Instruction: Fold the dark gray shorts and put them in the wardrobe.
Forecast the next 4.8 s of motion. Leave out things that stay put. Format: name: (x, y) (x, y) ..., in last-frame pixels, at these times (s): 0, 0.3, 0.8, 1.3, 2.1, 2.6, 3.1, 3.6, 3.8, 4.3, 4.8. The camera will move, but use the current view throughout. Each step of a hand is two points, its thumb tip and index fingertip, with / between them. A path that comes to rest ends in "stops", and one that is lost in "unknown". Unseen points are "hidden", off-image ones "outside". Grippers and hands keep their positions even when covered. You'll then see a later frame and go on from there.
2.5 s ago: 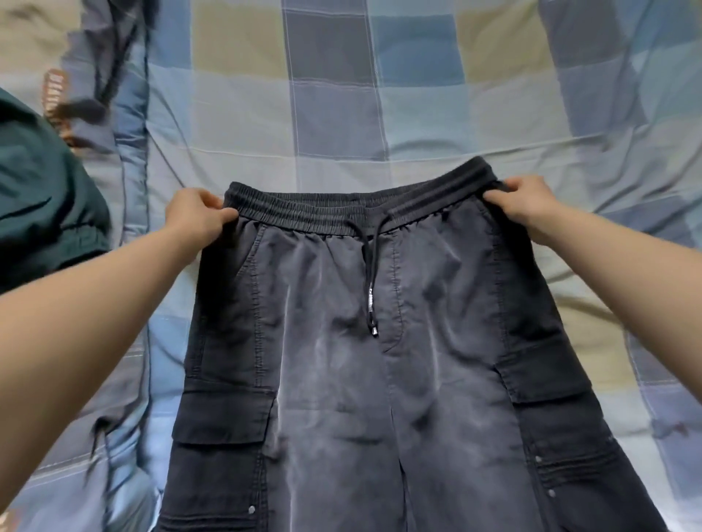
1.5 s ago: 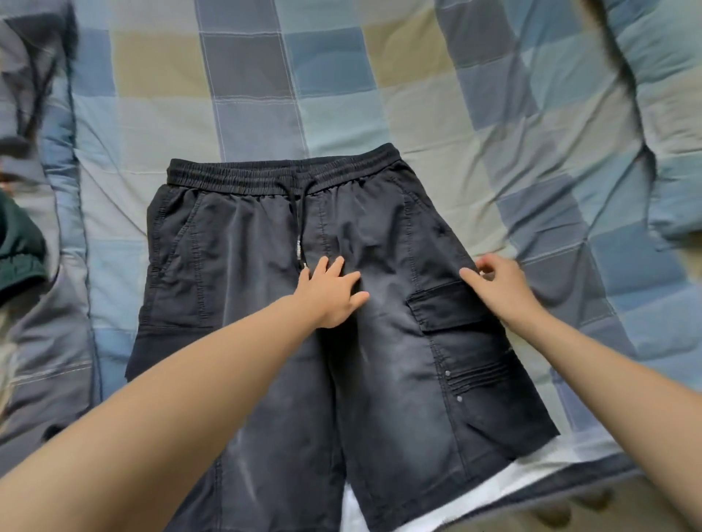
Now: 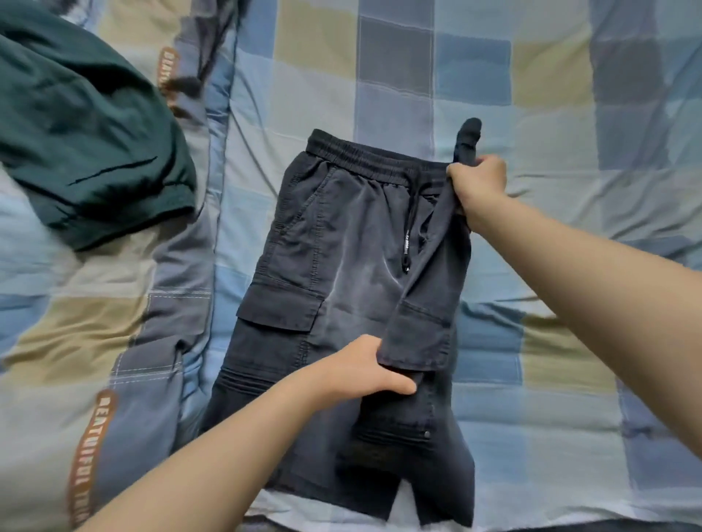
dark gray cargo shorts: (356, 324) (327, 315) (315, 310) (333, 299) (344, 254) (345, 253) (349, 253) (350, 254) (350, 254) (347, 260) (347, 262)
left hand: (414, 387)/(417, 369) (267, 404)/(270, 397) (223, 376)/(213, 351) (271, 268)/(270, 269) (260, 292)/(251, 312) (248, 313)/(239, 317) (241, 311)/(238, 316) (239, 315)/(231, 326) (263, 336)/(254, 342) (262, 376)/(254, 316) (442, 373)/(419, 323)
right hand: (452, 169)/(458, 169) (317, 159)/(344, 152) (295, 147)/(304, 140) (380, 152)/(388, 157) (428, 322)/(420, 335) (420, 302)/(404, 321) (436, 309)/(444, 319) (491, 325)/(490, 330) (421, 344)/(409, 362) (472, 415)/(472, 415) (430, 313)/(435, 320)

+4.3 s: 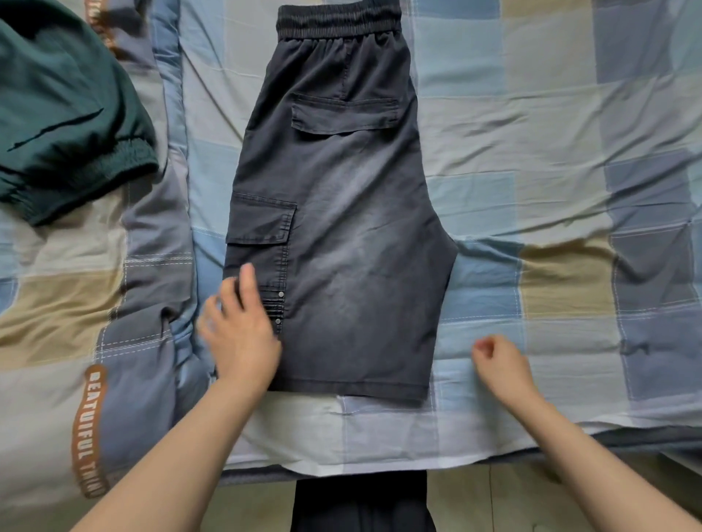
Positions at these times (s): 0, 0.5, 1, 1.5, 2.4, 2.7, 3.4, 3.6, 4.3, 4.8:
dark gray cargo shorts: (335, 208) (334, 211) (331, 206) (327, 204) (335, 164) (334, 165) (379, 346) (366, 307) (355, 324) (463, 426)
left hand: (259, 336)/(243, 276) (442, 314)/(416, 268) (291, 306)/(315, 287) (240, 290)/(289, 289) (214, 216)/(268, 204) (217, 216)/(279, 197) (252, 359)/(271, 355) (276, 319)/(281, 321) (297, 334)/(282, 324) (317, 402)/(300, 386)
right hand: (475, 353)/(474, 353) (427, 256)/(432, 262) (424, 273)/(389, 270) (411, 303)/(372, 296) (437, 219)/(397, 215) (436, 219)/(395, 212) (469, 303)/(465, 327) (437, 258)/(423, 267) (407, 294)/(412, 279) (561, 357)/(565, 337)

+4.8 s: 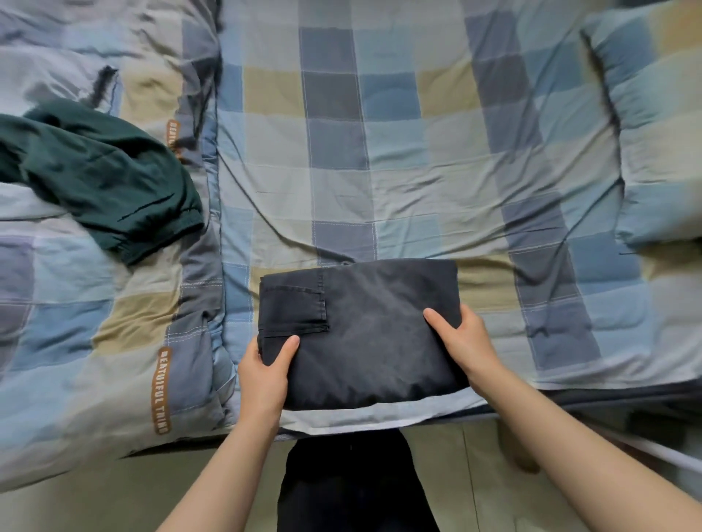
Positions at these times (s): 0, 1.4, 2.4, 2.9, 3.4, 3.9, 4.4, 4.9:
dark gray cargo shorts: (360, 333) hidden hidden outside hidden outside outside hidden

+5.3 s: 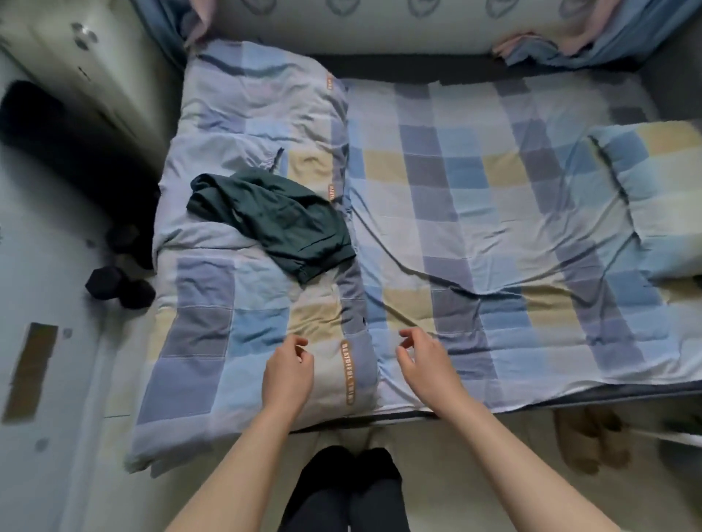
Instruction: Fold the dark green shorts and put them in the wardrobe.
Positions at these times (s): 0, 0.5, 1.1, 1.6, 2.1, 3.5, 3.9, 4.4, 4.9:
dark green shorts: (276, 219) (276, 219) (279, 216) (282, 232) (324, 246) outside outside (664, 285) (668, 330)
left hand: (302, 352)/(307, 345) (310, 292)/(306, 284) (305, 273)/(296, 253) (286, 273)/(287, 259) (284, 187)/(277, 209) unknown
right hand: (398, 345)/(399, 333) (352, 267)/(354, 256) (342, 251)/(336, 244) (337, 241)/(344, 247) (381, 187)/(361, 193) outside outside outside outside

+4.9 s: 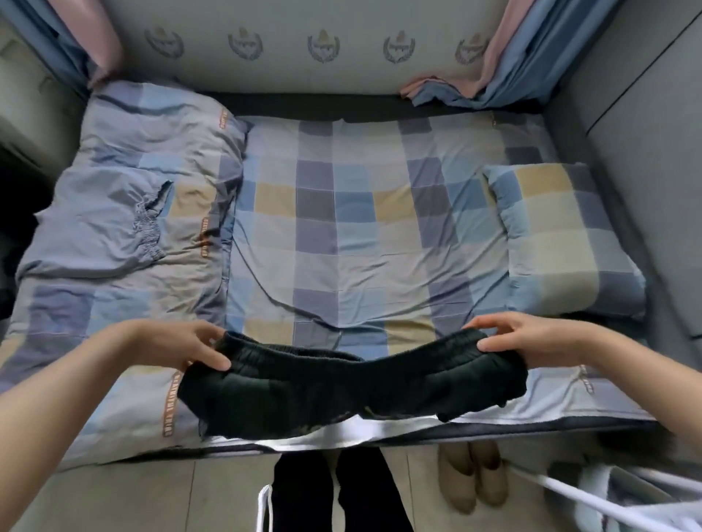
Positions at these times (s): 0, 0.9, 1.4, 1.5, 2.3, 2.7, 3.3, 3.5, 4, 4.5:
dark green shorts: (356, 386) (350, 351) (348, 325) (345, 324) (340, 321) (335, 321) (304, 320) (298, 323) (294, 323) (300, 325)
left hand: (225, 374)/(236, 359) (288, 277)/(284, 276) (331, 305)/(341, 286) (343, 317)/(354, 299) (399, 333)/(400, 337) (395, 345)/(395, 344) (280, 366)/(274, 366) (253, 368)/(250, 369) (240, 375)/(234, 374) (257, 312)/(254, 307)
right hand: (478, 347)/(461, 335) (397, 268)/(399, 266) (418, 292)/(425, 287) (427, 306)/(435, 303) (411, 318)/(406, 318) (383, 270)/(390, 257) (313, 252)/(322, 242) (297, 253)/(304, 245) (266, 263)/(267, 249) (329, 248)/(336, 253)

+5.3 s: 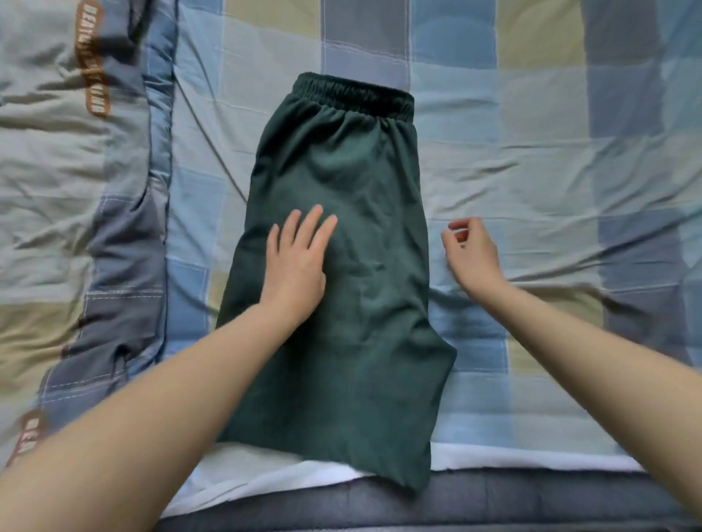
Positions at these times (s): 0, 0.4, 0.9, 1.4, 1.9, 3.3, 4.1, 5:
dark green shorts: (335, 280) (330, 275) (317, 277) (320, 267) (323, 255) (350, 375) (354, 347) outside
left hand: (314, 269)/(329, 214) (389, 428)/(397, 377) (353, 470)/(369, 437) (207, 344)/(261, 339) (248, 351)/(262, 351) (205, 444)/(287, 426) (261, 338)/(265, 354) outside
right hand: (446, 231)/(451, 229) (421, 368)/(424, 364) (394, 388)/(366, 355) (390, 382)/(354, 361) (387, 349)/(373, 351) (477, 423)/(418, 413) (421, 324)/(426, 323) outside

